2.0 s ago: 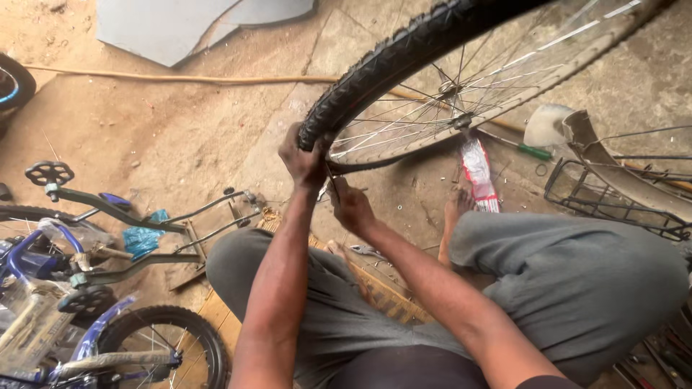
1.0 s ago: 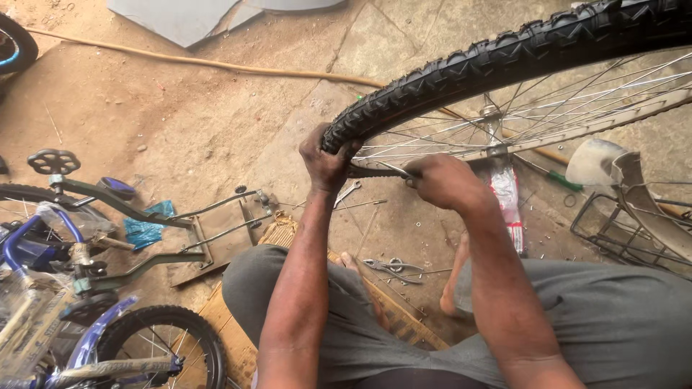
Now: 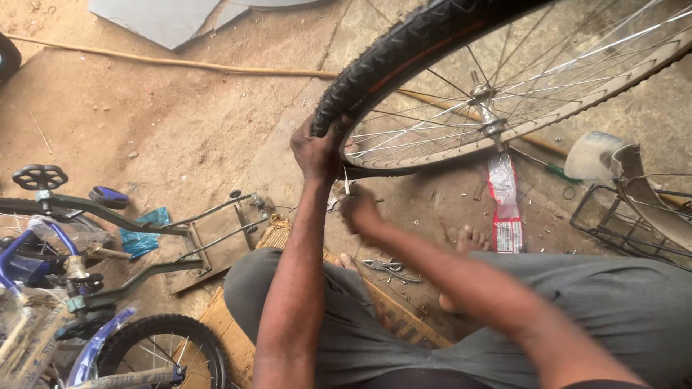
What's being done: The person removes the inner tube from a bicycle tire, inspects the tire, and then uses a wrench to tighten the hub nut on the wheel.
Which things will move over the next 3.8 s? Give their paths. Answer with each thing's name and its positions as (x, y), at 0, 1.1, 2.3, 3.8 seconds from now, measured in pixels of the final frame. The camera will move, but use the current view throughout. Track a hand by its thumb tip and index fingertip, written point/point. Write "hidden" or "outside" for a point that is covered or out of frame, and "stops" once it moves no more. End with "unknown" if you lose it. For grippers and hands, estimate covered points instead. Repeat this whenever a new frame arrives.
metal tire lever: (346, 182) (378, 179) (362, 187) hidden
left hand: (347, 120)/(340, 124) (348, 124)/(334, 127) (363, 104)/(345, 116) (387, 117)/(354, 107)
right hand: (344, 203)/(340, 199) (398, 181)/(387, 175) (353, 203)/(349, 205) (397, 151)/(394, 149)

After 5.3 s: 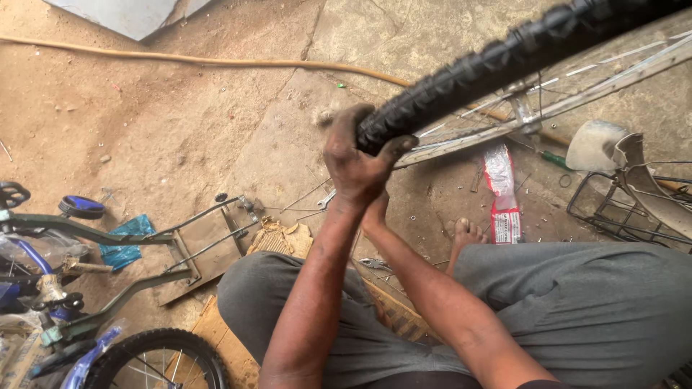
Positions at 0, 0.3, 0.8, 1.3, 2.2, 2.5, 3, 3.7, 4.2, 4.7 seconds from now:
bicycle wheel with black knobby tire: (519, 95) (503, 100) (499, 111) (477, 99) (447, 140) (447, 105) (334, 81) (342, 78) (385, 68) (385, 68)
left hand: (413, 140)/(371, 117) (348, 154)/(340, 141) (407, 137)/(365, 114) (375, 143)/(342, 135) (416, 102)/(387, 110) (358, 106)/(317, 99) (261, 157)/(261, 159) (338, 149)/(317, 162) (453, 212)/(442, 211) (479, 236)/(474, 229)
right hand: (354, 181)/(349, 181) (377, 224)/(377, 218) (359, 215)/(370, 179) (352, 203)/(367, 176) (444, 173)/(443, 171) (413, 193)/(403, 207) (404, 157)/(428, 151) (496, 142)/(488, 119) (524, 263)/(537, 261) (502, 268)/(521, 257)

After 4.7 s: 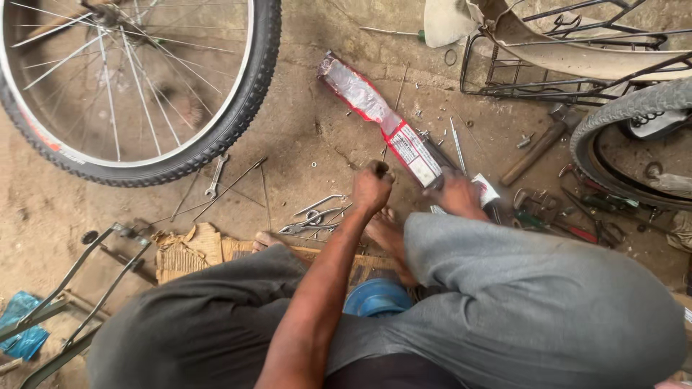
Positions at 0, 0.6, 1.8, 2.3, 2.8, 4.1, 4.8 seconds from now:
long red and clear plastic packet: (383, 119) (377, 152) (379, 99) (327, 121) (358, 90) (287, 64) (287, 64)
left hand: (391, 177)/(385, 170) (393, 200)/(383, 199) (371, 158)/(387, 160) (345, 180)/(338, 175) (313, 147)/(311, 140) (321, 248)/(320, 248) (320, 243)/(313, 243)
right hand: (428, 194)/(445, 173) (430, 203)/(444, 182) (408, 164)/(403, 157) (381, 178)/(378, 162) (401, 268)/(387, 259) (362, 239)/(353, 233) (342, 241)/(330, 237)

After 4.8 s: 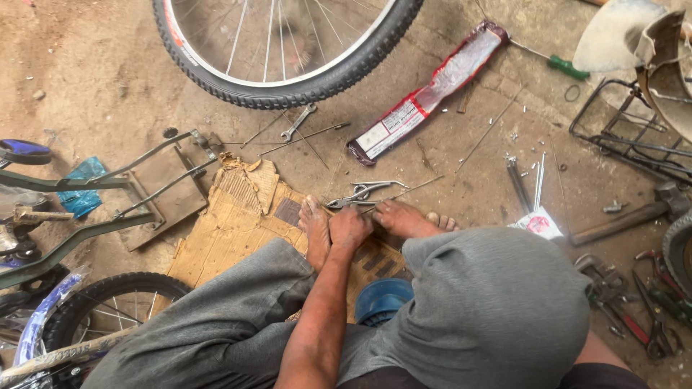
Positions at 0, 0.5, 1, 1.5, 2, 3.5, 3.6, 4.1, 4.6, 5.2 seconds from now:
handful of small metal spoke nipples: hidden hidden hidden hidden (503, 173) (452, 125) (455, 125) (437, 135) (419, 145) (432, 166)
left hand: (364, 216)/(357, 214) (369, 170)/(371, 172) (357, 118)/(359, 117) (396, 167)/(408, 164) (426, 124)/(421, 116) (469, 121)/(468, 118) (473, 120)/(474, 116) (473, 122)/(469, 121) (438, 143)/(438, 145) (447, 156)/(449, 161)
right hand: (386, 222)/(375, 215) (392, 225)/(386, 218) (399, 222)/(396, 217) (412, 169)/(415, 157) (490, 214)/(505, 206) (481, 157)/(486, 132) (481, 159)/(484, 139) (478, 166)/(480, 139) (500, 201)/(489, 184) (515, 177)/(519, 174)

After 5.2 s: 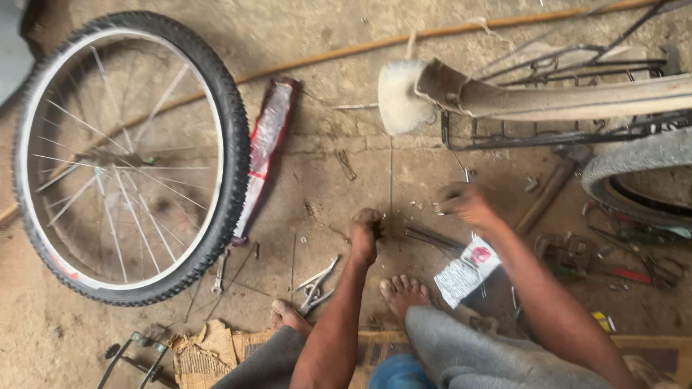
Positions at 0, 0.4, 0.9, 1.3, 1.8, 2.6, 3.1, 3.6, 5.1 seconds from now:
handful of small metal spoke nipples: (373, 224) (374, 229) (368, 229) (365, 231) (387, 234) (373, 251) (375, 240) (383, 240) (386, 209)
left hand: (376, 214)/(380, 217) (367, 209)/(374, 213) (366, 205)/(369, 219) (363, 210)/(366, 226) (380, 213)/(392, 221) (367, 235)/(376, 241) (369, 226)/(379, 230) (374, 222)/(390, 227) (382, 195)/(378, 190)
right hand: (439, 205)/(441, 201) (433, 206)/(436, 190) (398, 205)/(390, 191) (448, 229)/(436, 215) (427, 217)/(423, 213) (430, 246)/(422, 231) (436, 229)/(429, 222) (418, 227)/(424, 223) (387, 197)/(372, 199)

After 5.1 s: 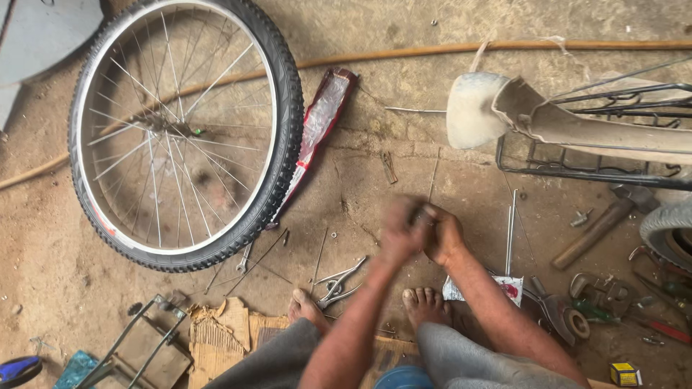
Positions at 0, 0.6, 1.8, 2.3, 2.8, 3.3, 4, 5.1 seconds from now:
long red and clear plastic packet: (314, 140) (351, 141) (296, 333) (268, 333) (264, 318) (246, 351) (253, 362) (253, 361)
handful of small metal spoke nipples: (426, 221) (419, 212) (364, 341) hidden hidden hidden hidden hidden
left hand: (429, 210)/(426, 204) (343, 159)/(322, 131) (285, 347)/(262, 333) (289, 330)/(290, 314) (308, 322)/(316, 329) (320, 329)/(319, 331) (302, 342)/(312, 344) (273, 336)/(289, 346)
right hand: (430, 210)/(414, 209) (412, 203)/(407, 202) (329, 338)/(329, 328) (306, 310)/(311, 302) (313, 279)/(314, 275) (306, 338)/(296, 338) (297, 336)/(298, 330) outside

